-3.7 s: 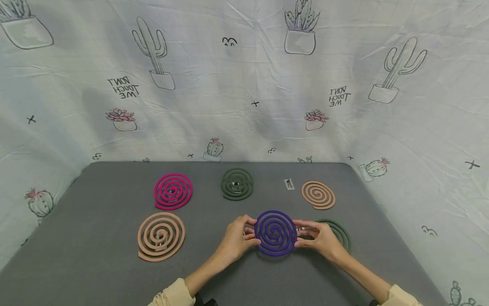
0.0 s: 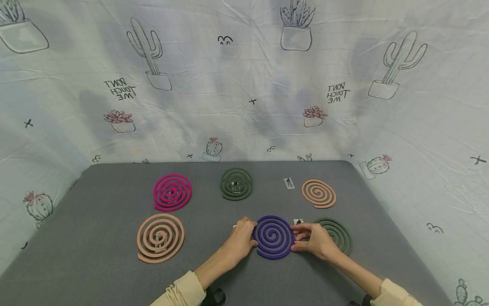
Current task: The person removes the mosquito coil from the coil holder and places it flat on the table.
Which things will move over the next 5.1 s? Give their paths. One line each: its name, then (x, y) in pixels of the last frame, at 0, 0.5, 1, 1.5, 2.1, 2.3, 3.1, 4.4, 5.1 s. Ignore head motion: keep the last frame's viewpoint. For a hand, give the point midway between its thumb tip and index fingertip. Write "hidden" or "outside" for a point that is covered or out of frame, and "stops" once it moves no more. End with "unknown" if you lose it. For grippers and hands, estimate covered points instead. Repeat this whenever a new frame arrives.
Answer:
left hand: (254, 236) (256, 238) (255, 238) (255, 240) (256, 225) (248, 217) (227, 190) (219, 184) (219, 185)
right hand: (289, 241) (289, 242) (289, 242) (289, 242) (291, 235) (289, 227) (263, 198) (250, 184) (249, 185)

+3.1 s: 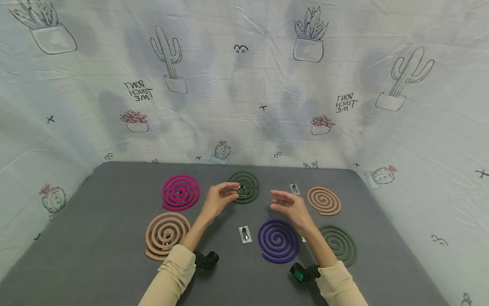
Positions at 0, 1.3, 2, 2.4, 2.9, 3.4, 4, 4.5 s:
dark green mosquito coil: (244, 187) (244, 187) (243, 187) (243, 187) (244, 187) (247, 188) (251, 189) (255, 189)
left hand: (235, 191) (227, 185) (227, 186) (227, 187) (228, 187) (231, 187) (236, 188) (240, 188)
right hand: (269, 201) (257, 187) (256, 188) (256, 189) (256, 188) (259, 189) (263, 189) (268, 190)

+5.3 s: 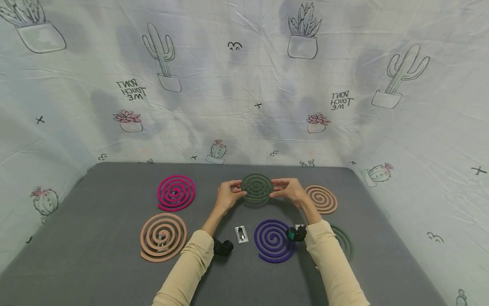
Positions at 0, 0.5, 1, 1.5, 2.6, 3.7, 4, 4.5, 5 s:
dark green mosquito coil: (257, 189) (261, 190) (265, 191) (267, 194) (268, 196) stops
left hand: (241, 188) (246, 190) (249, 192) (251, 194) (253, 196) stops
right hand: (270, 189) (274, 190) (278, 193) (280, 195) stops

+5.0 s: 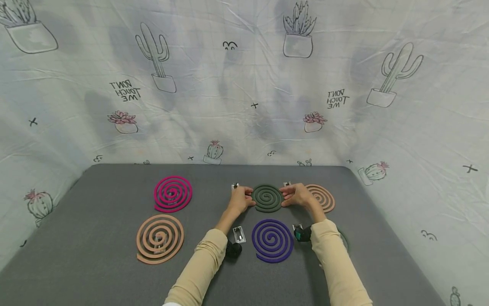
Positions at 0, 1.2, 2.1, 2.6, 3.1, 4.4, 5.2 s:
left hand: (252, 198) (245, 201) (189, 236) (141, 244) (125, 245) (131, 246) (130, 248)
right hand: (280, 198) (282, 198) (238, 234) (202, 240) (180, 242) (169, 245) (168, 245)

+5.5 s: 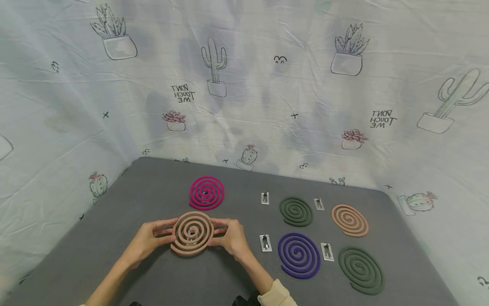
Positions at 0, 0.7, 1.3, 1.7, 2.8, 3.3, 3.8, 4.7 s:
tan mosquito coil: (193, 233) (194, 233) (197, 233) (200, 233) (212, 234) (218, 234) (223, 234) (230, 236)
left hand: (173, 230) (175, 231) (177, 232) (180, 232) (193, 233) (198, 233) (203, 234) (211, 233)
right hand: (205, 235) (206, 234) (210, 234) (213, 234) (226, 235) (231, 235) (236, 235) (243, 237)

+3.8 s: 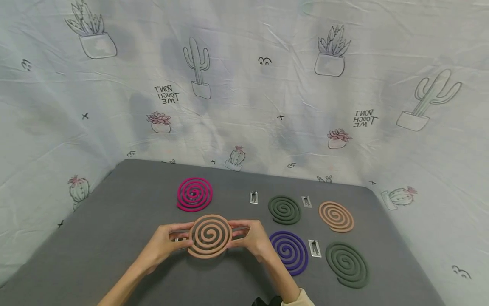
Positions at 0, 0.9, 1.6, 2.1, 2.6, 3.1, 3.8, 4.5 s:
tan mosquito coil: (210, 235) (218, 237) (218, 240) (218, 242) (218, 243) (219, 245) stops
left hand: (190, 236) (199, 235) (200, 240) (199, 243) (200, 245) stops
right hand: (224, 236) (232, 237) (232, 241) (231, 244) stops

